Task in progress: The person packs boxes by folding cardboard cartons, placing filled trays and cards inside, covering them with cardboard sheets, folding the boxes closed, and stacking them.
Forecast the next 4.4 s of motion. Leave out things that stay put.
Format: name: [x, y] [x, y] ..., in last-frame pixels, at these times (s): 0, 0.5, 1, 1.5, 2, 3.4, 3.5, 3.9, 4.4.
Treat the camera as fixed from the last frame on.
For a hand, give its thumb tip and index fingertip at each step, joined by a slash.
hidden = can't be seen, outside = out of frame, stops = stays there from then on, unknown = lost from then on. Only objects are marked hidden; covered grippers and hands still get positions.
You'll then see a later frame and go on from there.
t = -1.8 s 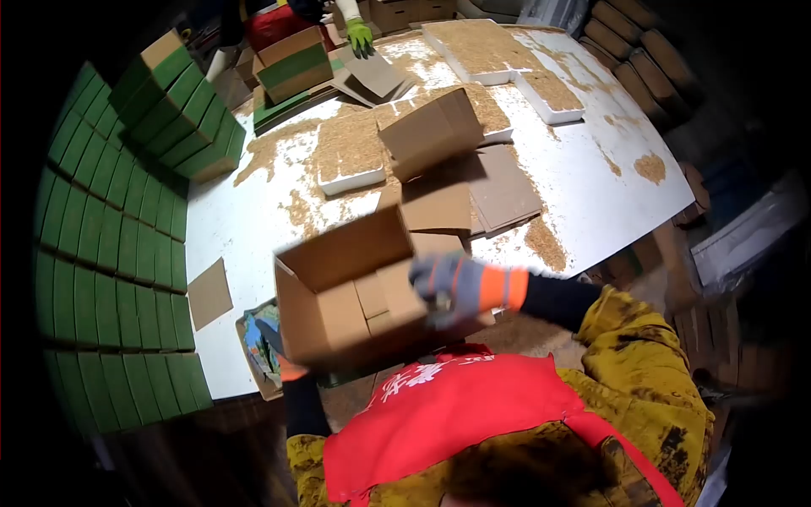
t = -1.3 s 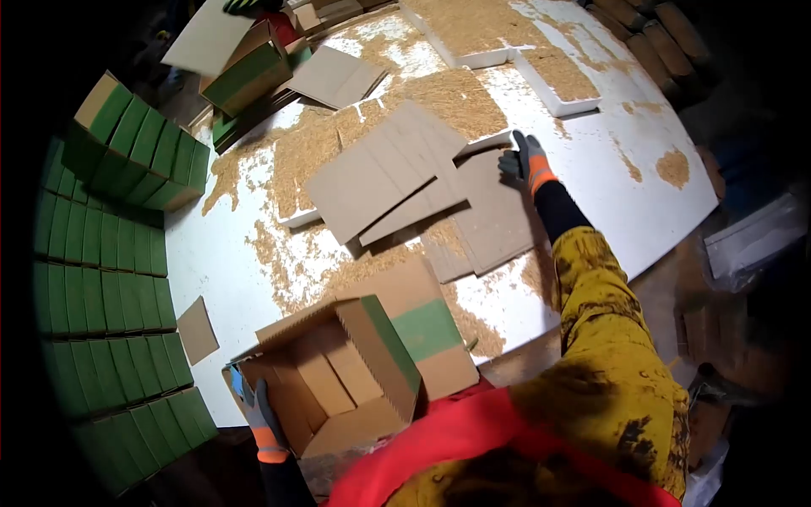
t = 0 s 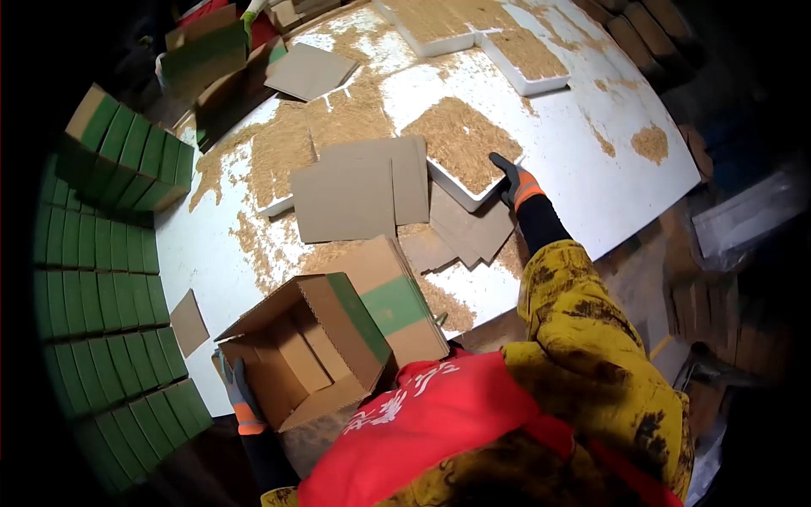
green and brown cardboard box: [304, 350] [305, 342] [318, 334] [337, 314] [339, 334] [331, 343] [331, 343] [331, 343] [317, 342]
white foam tray filled with sawdust: [461, 148] [476, 141] [335, 285] [268, 381] [300, 359] stops
cardboard sheet: [189, 323] [189, 323] [189, 323] [189, 323] [189, 323] [251, 248] [250, 254] [242, 261] [177, 272]
colorful printed card: hidden hidden hidden hidden hidden [204, 403] [216, 398] [278, 368] [278, 368]
left hand: [242, 374]/[235, 355] [239, 366]/[237, 353] [237, 364]/[230, 343] [233, 362]/[233, 344] [243, 397]/[236, 396] [207, 427]/[204, 424] [208, 421]/[204, 417] [243, 397]/[208, 383] [249, 389]/[240, 372]
right hand: [497, 184]/[494, 156] [506, 153]/[535, 151] [447, 292]/[433, 260] [270, 377]/[269, 321] [248, 365]/[256, 347] [264, 256]/[268, 234] [259, 262]/[261, 233] [287, 268]/[248, 265] [202, 290]/[195, 283]

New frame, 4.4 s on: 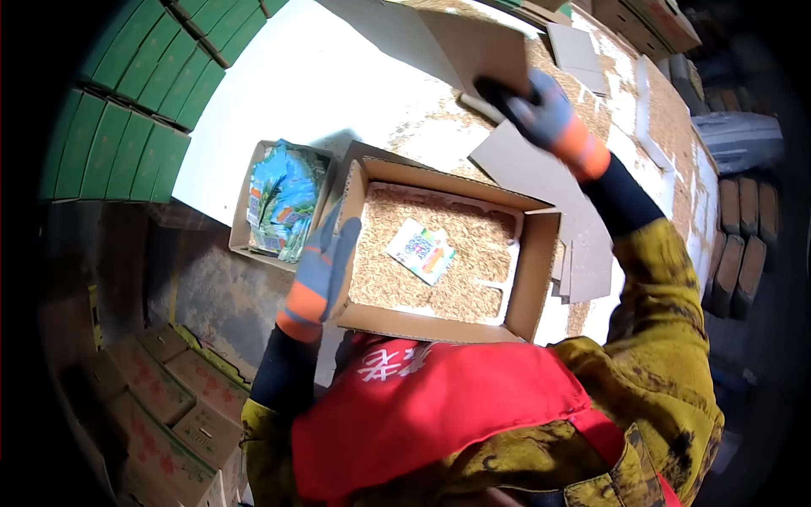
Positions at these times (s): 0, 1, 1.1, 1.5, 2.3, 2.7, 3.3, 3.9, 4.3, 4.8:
green and brown cardboard box: [437, 250] [435, 251] [439, 254] [448, 96] [301, 74] stops
green and brown cardboard box: [326, 198] [326, 198] [326, 198] [326, 198] [416, 238] [488, 254] [539, 370] [505, 353] [528, 367] [487, 312]
cardboard sheet: [475, 53] [443, 263] [448, 265] [426, 88] [288, 69] stops
left hand: [351, 236]/[346, 204] [391, 266]/[380, 236] [394, 267]/[376, 228] [327, 209]/[317, 174] [382, 250]/[365, 201] [396, 246]/[348, 190] [399, 280]/[412, 266] [451, 291]/[445, 272] [446, 290]/[400, 226] [404, 260]/[377, 211]
right hand: [484, 106]/[470, 87] [487, 270]/[517, 240] [488, 266]/[510, 243] [515, 130]/[499, 122] [518, 248]/[537, 245] [580, 279]/[584, 265] [509, 376]/[547, 340] [509, 383]/[511, 341] [537, 346]/[575, 293] [577, 254]/[544, 249]

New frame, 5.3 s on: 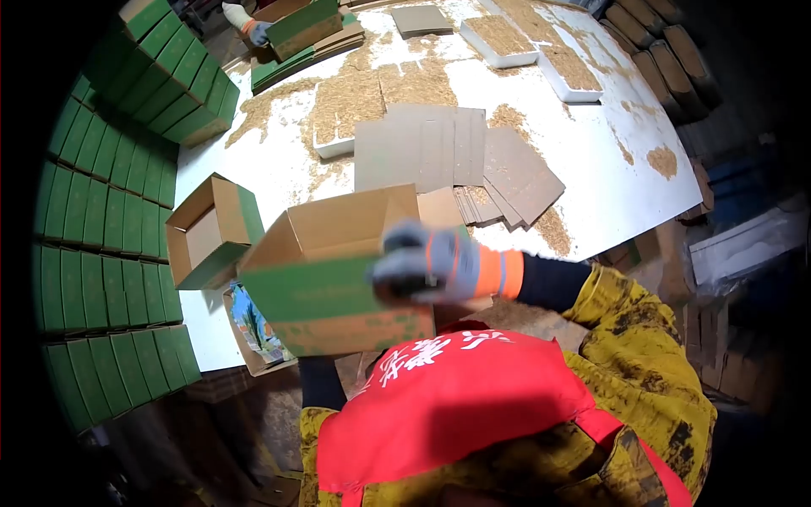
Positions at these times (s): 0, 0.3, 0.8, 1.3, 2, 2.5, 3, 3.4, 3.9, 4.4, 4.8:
green and brown cardboard box: [342, 273] [349, 294] [360, 302] [362, 293] [366, 284] [363, 292] [360, 293] [360, 288] [325, 302] [357, 293] [357, 293]
white foam tray filled with sawdust: [416, 85] [416, 85] [416, 85] [416, 85] [426, 70] [488, 151] [481, 162] [463, 147] [422, 224] [378, 285] [382, 282]
cardboard sheet: [403, 153] [403, 153] [405, 148] [424, 125] stops
left hand: [271, 300]/[262, 284] [285, 321]/[280, 303] [280, 319]/[279, 297] [281, 297]/[271, 279] [285, 293]/[276, 274] [283, 306]/[276, 284] [272, 307]/[266, 286] [284, 310]/[281, 287] [295, 276]/[285, 260] [239, 323]/[232, 318] [250, 336]/[240, 335]
right hand: [404, 298]/[381, 274] [425, 328]/[385, 331] [438, 131]/[450, 91] [468, 108]/[466, 106] [468, 76]/[458, 61] [545, 151]/[537, 149] [520, 174]/[520, 181] [498, 154]/[517, 156] [509, 230]/[496, 191] [391, 277]/[403, 240] [364, 219]/[375, 213]

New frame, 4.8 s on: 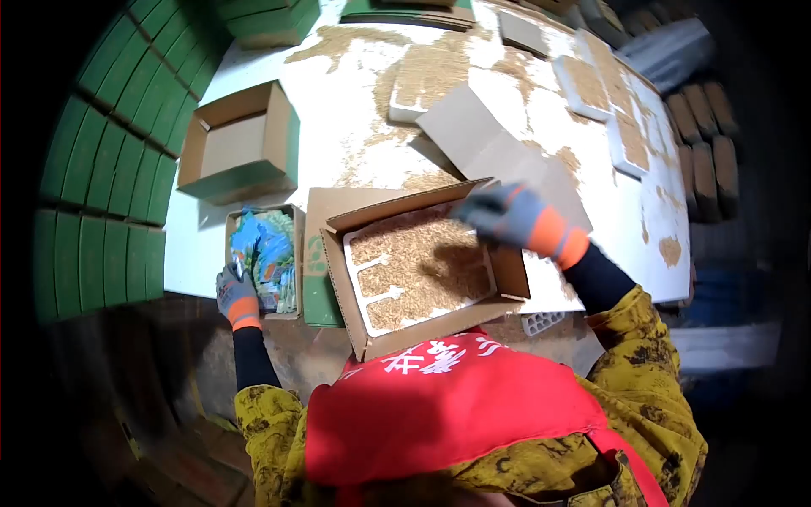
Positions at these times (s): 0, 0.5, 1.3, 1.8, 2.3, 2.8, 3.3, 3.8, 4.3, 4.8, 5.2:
green and brown cardboard box: [421, 269] [421, 269] [421, 269] [427, 267] [425, 269] [428, 213] [266, 103] [252, 113] stops
green and brown cardboard box: [323, 247] [323, 247] [323, 247] [323, 247] [323, 247] [323, 247] [323, 247] [323, 247] [401, 256] [437, 217] [419, 241]
cardboard sheet: [471, 133] [466, 139] [424, 257] [425, 266] [441, 264] [432, 204] [257, 104] [238, 115] [249, 108] stops
left hand: [247, 273]/[235, 268] [227, 278]/[212, 280] [342, 297]/[327, 263] [353, 303]/[339, 270] [373, 284]/[353, 263] [315, 210]/[306, 187] [174, 184]/[201, 169] [205, 176]/[211, 171] [392, 270]/[373, 233] [400, 250]/[401, 220] [423, 286]/[416, 263]
right hand: [474, 209]/[479, 206] [481, 139]/[492, 113] [451, 303]/[431, 290] [552, 225]/[542, 199] [496, 246]/[496, 205] [490, 201]/[474, 196] [310, 97]/[316, 94] [297, 109]/[303, 108] [489, 251]/[503, 243] [571, 222]/[576, 204] [505, 304]/[514, 261]

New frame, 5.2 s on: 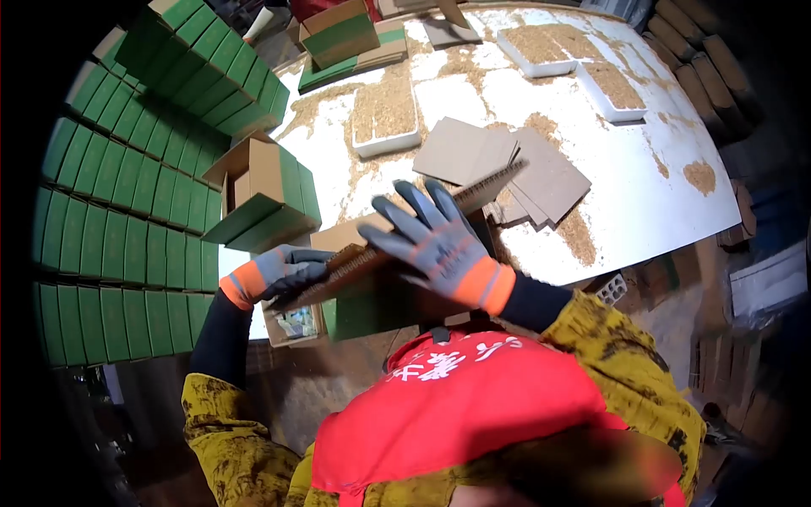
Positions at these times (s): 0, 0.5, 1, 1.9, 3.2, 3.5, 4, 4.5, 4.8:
green and brown cardboard box: [387, 247] [337, 287] [320, 270] [334, 246] [368, 256] [371, 261] [327, 269] [338, 279] [377, 260]
white foam tray filled with sawdust: [385, 117] [385, 117] [385, 117] [385, 117] [383, 158] [405, 129] [411, 223] [385, 234] [368, 253]
left hand: [323, 270]/[332, 258] [330, 272]/[318, 261] [298, 272]/[260, 264] [282, 262]/[276, 248] [307, 242]/[297, 231] [307, 247]/[297, 241] [307, 240]/[300, 231] [308, 240]/[314, 226] [314, 241]/[320, 229]
right hand: [397, 270]/[368, 229] [418, 331]/[395, 311] [350, 222]/[330, 183] [408, 285]/[395, 266] [389, 119]/[392, 110] [438, 107]/[433, 100] [463, 192]/[459, 173] [416, 206]/[412, 200] [372, 231]/[388, 204]

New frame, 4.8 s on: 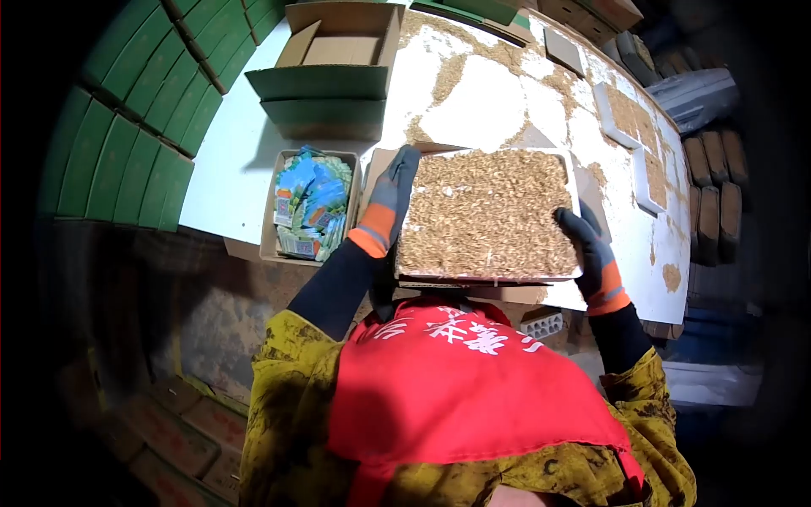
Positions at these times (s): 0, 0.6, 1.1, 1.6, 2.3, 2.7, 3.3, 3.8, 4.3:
green and brown cardboard box: [475, 222] [472, 226] [472, 226] [472, 226] [472, 226] [466, 233] [506, 34] [316, 18] [333, 18]
white foam tray filled with sawdust: [489, 214] [455, 231] [455, 231] [455, 231] hidden hidden hidden hidden hidden
cardboard sheet: [560, 162] [560, 162] [543, 161] [562, 150] [478, 229] [478, 229] [509, 29] [300, 18] [323, 14]
left hand: [401, 161]/[409, 151] [298, 205]/[285, 198] [293, 199]/[276, 210] [280, 198]/[276, 198] [395, 213]/[403, 182] [442, 236]/[419, 211] [228, 87]/[244, 76] [248, 89]/[256, 82] [446, 238]/[436, 195]
right hand: [573, 216]/[569, 194] [535, 228]/[545, 225] [556, 206]/[565, 178] [590, 177]/[587, 161] [546, 251]/[531, 231] [509, 228]/[527, 207] [547, 76]/[531, 71] [376, 27]/[382, 21] [529, 234]/[549, 235]

